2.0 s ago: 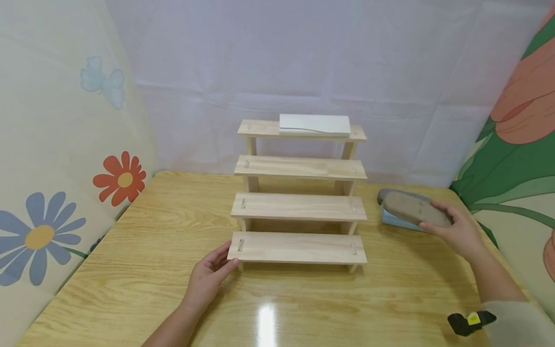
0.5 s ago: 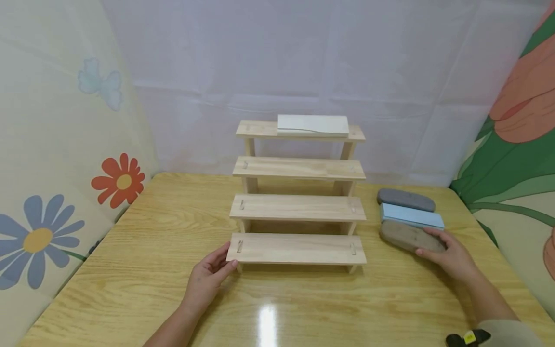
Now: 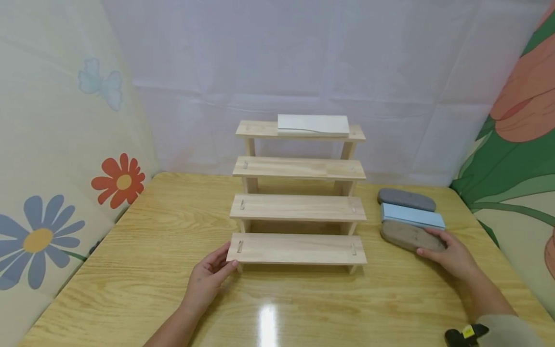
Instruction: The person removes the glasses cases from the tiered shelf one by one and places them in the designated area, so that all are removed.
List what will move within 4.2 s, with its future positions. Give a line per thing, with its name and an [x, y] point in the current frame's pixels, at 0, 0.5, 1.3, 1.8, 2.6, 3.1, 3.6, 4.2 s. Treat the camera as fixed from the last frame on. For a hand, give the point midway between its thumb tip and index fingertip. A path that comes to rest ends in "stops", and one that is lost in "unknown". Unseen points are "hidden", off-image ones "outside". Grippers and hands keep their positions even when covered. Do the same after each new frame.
right hand: [400, 236] [403, 236] [408, 231] [408, 227] [408, 224] [406, 214] [395, 198] [378, 174]

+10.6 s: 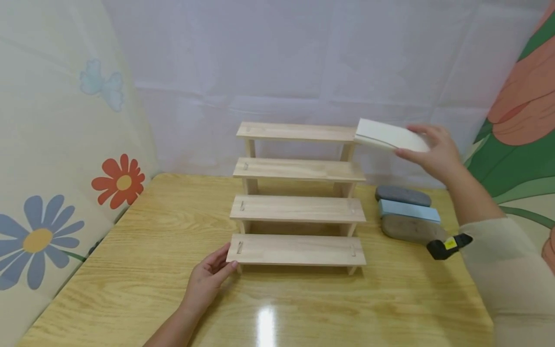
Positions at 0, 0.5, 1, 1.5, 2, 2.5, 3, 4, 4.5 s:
white rectangular glasses case: [391, 138] [404, 151] [419, 169] [422, 188] [423, 210] [422, 228] [420, 243] [420, 254] hidden
right hand: [380, 138] [393, 152] [407, 169] [411, 188] [412, 209] [411, 229] [408, 243] [408, 252] unknown

